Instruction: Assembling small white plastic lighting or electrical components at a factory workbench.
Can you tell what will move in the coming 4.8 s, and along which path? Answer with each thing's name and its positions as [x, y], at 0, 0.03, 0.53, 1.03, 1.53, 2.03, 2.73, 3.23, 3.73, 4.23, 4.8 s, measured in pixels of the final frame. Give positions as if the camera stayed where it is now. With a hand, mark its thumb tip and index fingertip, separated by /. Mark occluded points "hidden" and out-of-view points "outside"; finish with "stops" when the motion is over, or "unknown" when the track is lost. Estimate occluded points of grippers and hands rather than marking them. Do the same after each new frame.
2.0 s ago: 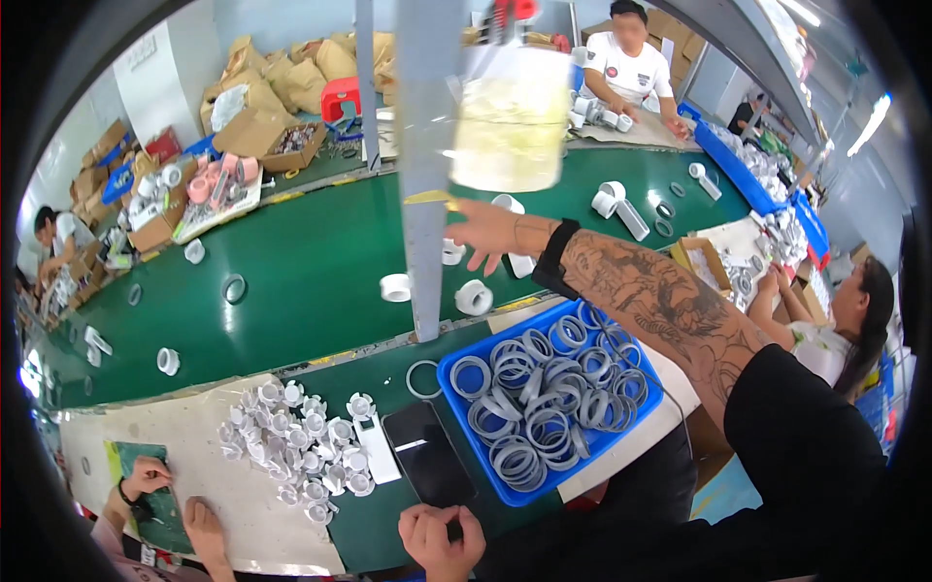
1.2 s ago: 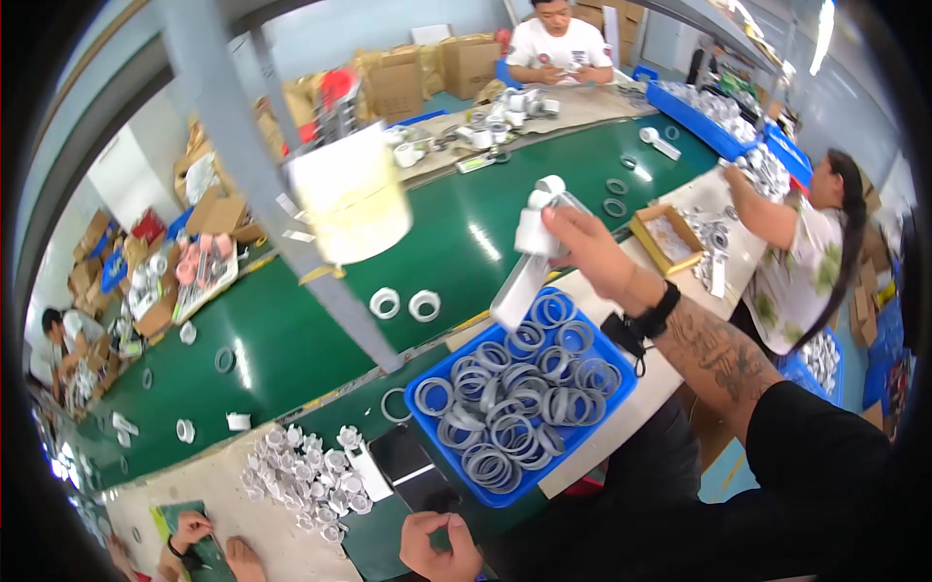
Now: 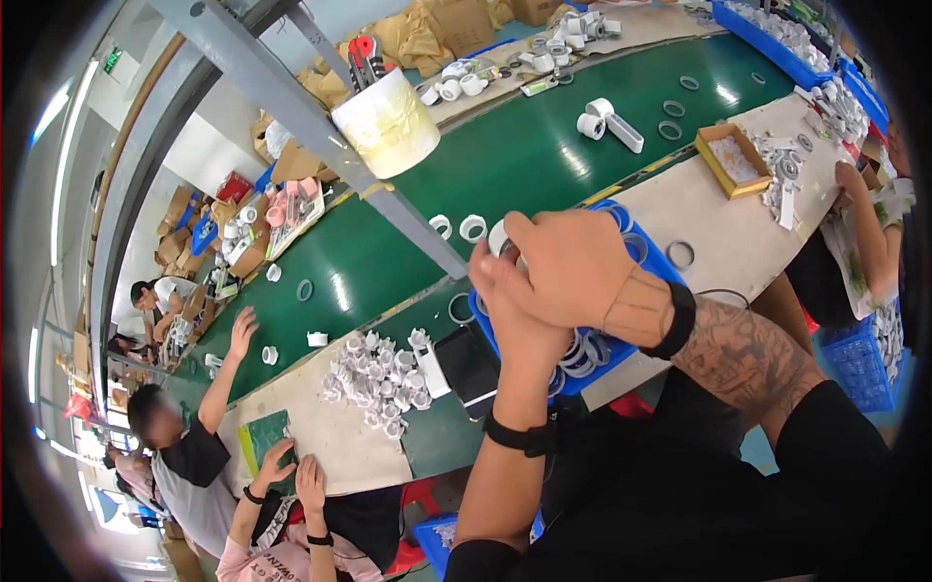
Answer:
white mini fan body with handle: [502, 250] [498, 252] [496, 250] [494, 249] [492, 248] [457, 342] [566, 499] [479, 498] [476, 303] [458, 189] [422, 209]
white round fan cover: [499, 237] [497, 238] [469, 187] [449, 190] [429, 193] [410, 196] stops
small white fan impeller: hidden hidden hidden hidden [464, 247] [425, 347] [551, 496] [747, 187] [727, 253] stops
white mini fan body with handle: [612, 124] [612, 124] [612, 124] [612, 124] [612, 124] [612, 124] [612, 124] [612, 124] [612, 124] [612, 124] [564, 136]
white round fan cover: [590, 127] [590, 127] [590, 127] [590, 127] [590, 127] [590, 127] [590, 127] [590, 127] [590, 127] [590, 127] [539, 136]
left hand: [571, 279]/[539, 243] [570, 277]/[540, 242] [565, 235]/[526, 206] [578, 251]/[570, 232] [526, 255]/[495, 236] [473, 343]/[452, 322] [585, 514]/[598, 483] [446, 507]/[469, 468] [474, 259]/[491, 257] [498, 161]/[470, 152] [546, 139]/[521, 144]
right hand: [503, 273]/[528, 244] [500, 269]/[526, 245] [498, 217]/[521, 220] [528, 224]/[534, 236] [515, 178]/[528, 192] [473, 199]/[475, 183] [584, 484]/[558, 472] [725, 206]/[733, 198] [726, 261]/[733, 246] [735, 245]/[740, 233] [731, 246]/[736, 233]

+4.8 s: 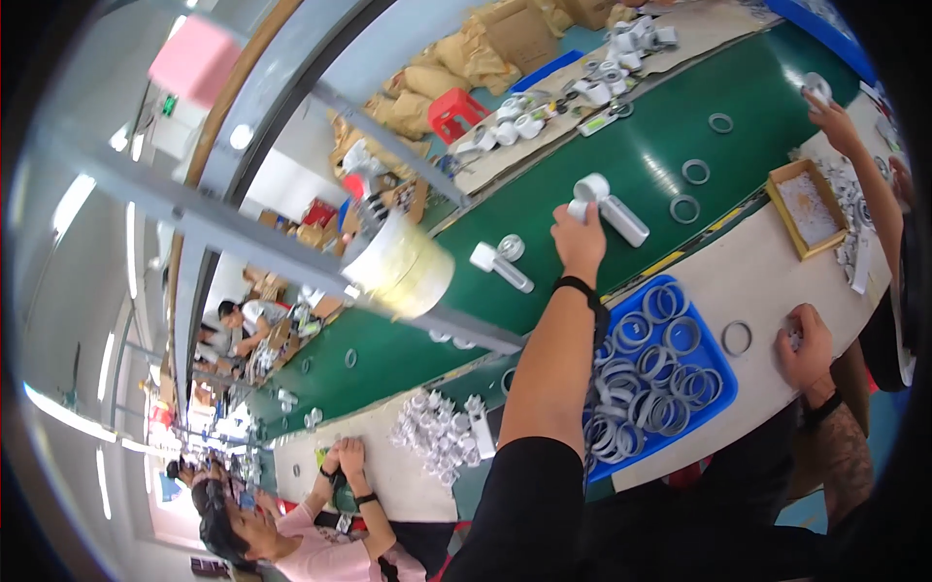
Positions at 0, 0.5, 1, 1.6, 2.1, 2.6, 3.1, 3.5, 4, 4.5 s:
small white fan impeller: [794, 333] [787, 332] [776, 325] [763, 317] stops
white mini fan body with handle: [607, 207] [530, 400] outside outside outside outside [648, 548] [684, 564] hidden hidden
white round fan cover: [580, 211] [511, 367] [515, 572] outside [586, 567] [644, 535] [655, 501] [660, 523] hidden hidden
left hand: [591, 208]/[566, 212] [538, 359]/[523, 338] [554, 567]/[504, 529] outside [613, 565]/[597, 515] [638, 544]/[641, 477] [681, 508]/[683, 444] [672, 492]/[668, 450] [621, 366]/[624, 354] [627, 412]/[618, 386]
right hand: [789, 337]/[796, 321] [790, 343]/[794, 332] [694, 416]/[697, 397] outside [583, 564]/[605, 526] [623, 548]/[645, 485] [640, 534]/[649, 482] [648, 543]/[654, 512] [665, 553]/[710, 500] [692, 473]/[729, 428]

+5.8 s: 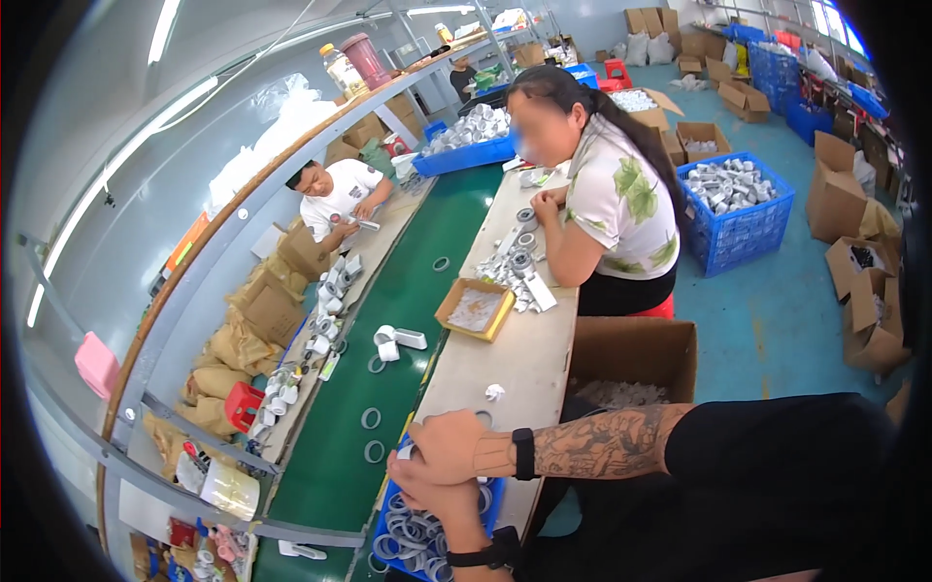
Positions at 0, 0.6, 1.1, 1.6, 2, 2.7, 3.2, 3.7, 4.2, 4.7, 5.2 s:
white mini fan body with handle: [409, 453] [452, 458] [582, 406] [583, 447] [454, 561] [472, 570] [518, 573] [528, 543] [533, 552] [511, 539] [521, 577]
white round fan cover: [406, 450] [427, 448] [523, 362] [627, 249] [633, 347] hidden hidden hidden [619, 337] [690, 266] [544, 401]
left hand: [463, 457]/[414, 452] [486, 449]/[430, 437] [599, 422]/[583, 397] [582, 449]/[563, 424] [506, 573]/[481, 558] outside [459, 581]/[499, 555] [479, 544]/[511, 530] [472, 559]/[505, 538] [494, 538]/[529, 522] outside/[483, 566]
right hand: [413, 461]/[438, 449] [444, 449]/[445, 443] [595, 371]/[594, 381] [639, 250]/[622, 245] [629, 335]/[624, 354] [643, 424]/[647, 431] [629, 417]/[640, 422] [630, 416]/[636, 417] [628, 320]/[626, 312] [693, 246]/[690, 267] [535, 391]/[538, 404]

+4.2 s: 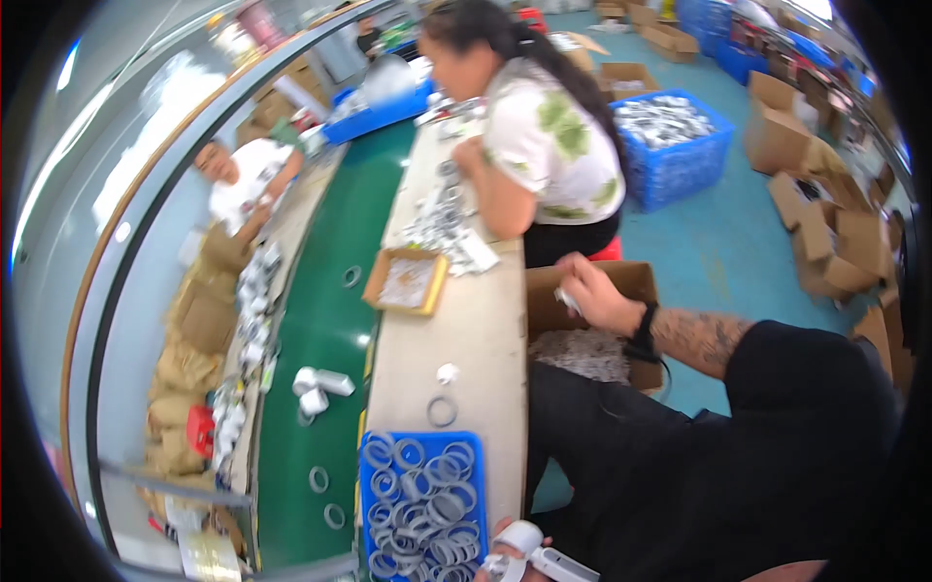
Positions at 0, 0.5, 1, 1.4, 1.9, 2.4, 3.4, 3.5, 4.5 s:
white mini fan body with handle: [533, 553] [499, 544] [531, 581] [539, 561] [522, 577] [552, 565] [543, 574] [544, 573] hidden
white round fan cover: [568, 300] [633, 209] [496, 387] [511, 383] [483, 409] [433, 450] [326, 426] stops
left hand: [473, 578]/[499, 545] [487, 548]/[517, 520] outside/[486, 576] [474, 575]/[497, 538] outside [478, 578]/[504, 536] outside/[512, 565] outside/[514, 565] outside
right hand: [575, 279]/[570, 270] [633, 187]/[632, 210] [484, 380]/[491, 393] [496, 368]/[496, 390] [405, 529]/[371, 526] [444, 470]/[433, 468] [374, 525]/[338, 515] [401, 547]/[368, 543] [580, 526]/[574, 514]

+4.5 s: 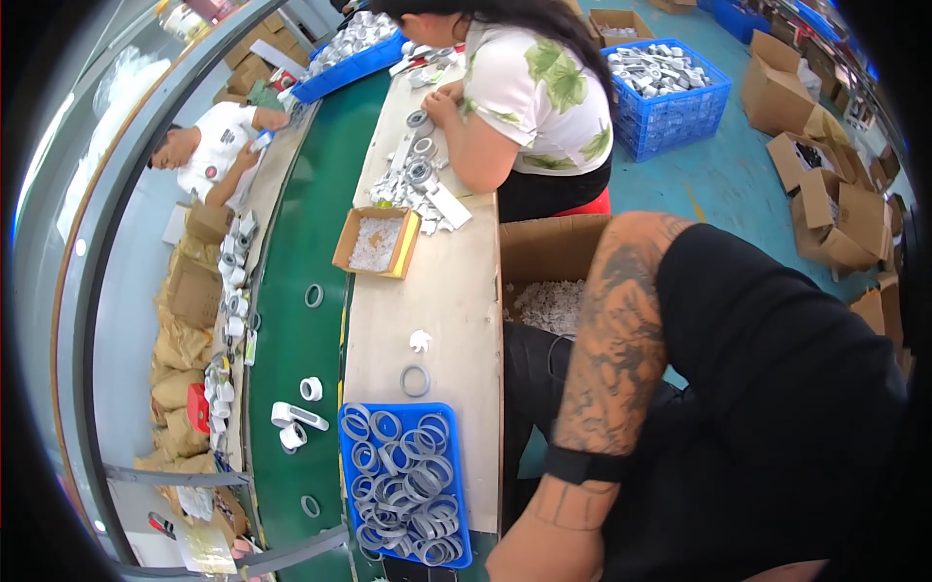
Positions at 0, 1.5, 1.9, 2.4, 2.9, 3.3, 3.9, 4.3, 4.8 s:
small white fan impeller: [421, 340] [414, 341] [514, 289] hidden hidden hidden hidden hidden hidden
white mini fan body with handle: [294, 420] [294, 420] [294, 420] [294, 420] [294, 420] [294, 420] [294, 420] [286, 481] hidden
gray plastic ring: [415, 380] [415, 380] [415, 380] [415, 380] [404, 382] [311, 390] [310, 452] stops
left hand: outside/[472, 568] [368, 544]/[343, 545] outside outside outside outside outside [295, 492]/[283, 490] [298, 477]/[304, 489]
right hand: [545, 533]/[539, 519] [429, 353]/[412, 348] [515, 301]/[508, 294] [449, 391]/[431, 374] [420, 390]/[413, 389] [336, 392]/[321, 386] [432, 403]/[432, 391] [440, 362]/[442, 349] [447, 349]/[448, 336]

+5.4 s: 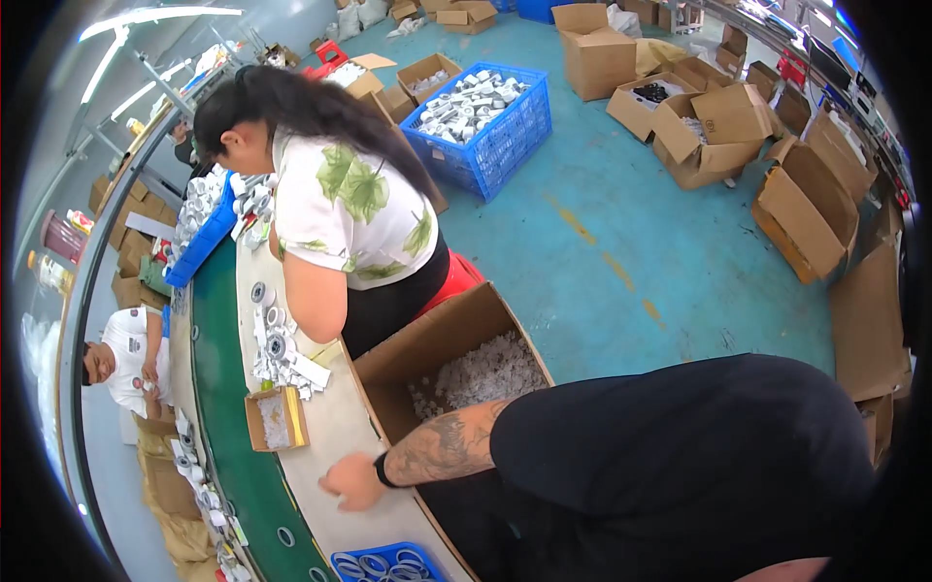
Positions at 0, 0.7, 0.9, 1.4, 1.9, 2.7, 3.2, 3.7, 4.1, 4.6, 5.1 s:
white mini fan body with handle: hidden [399, 569] [409, 557] outside outside outside outside outside [377, 575] [371, 579] outside
right hand: [352, 514]/[343, 500] outside/[335, 578] outside/[341, 575] outside outside outside outside outside outside outside outside

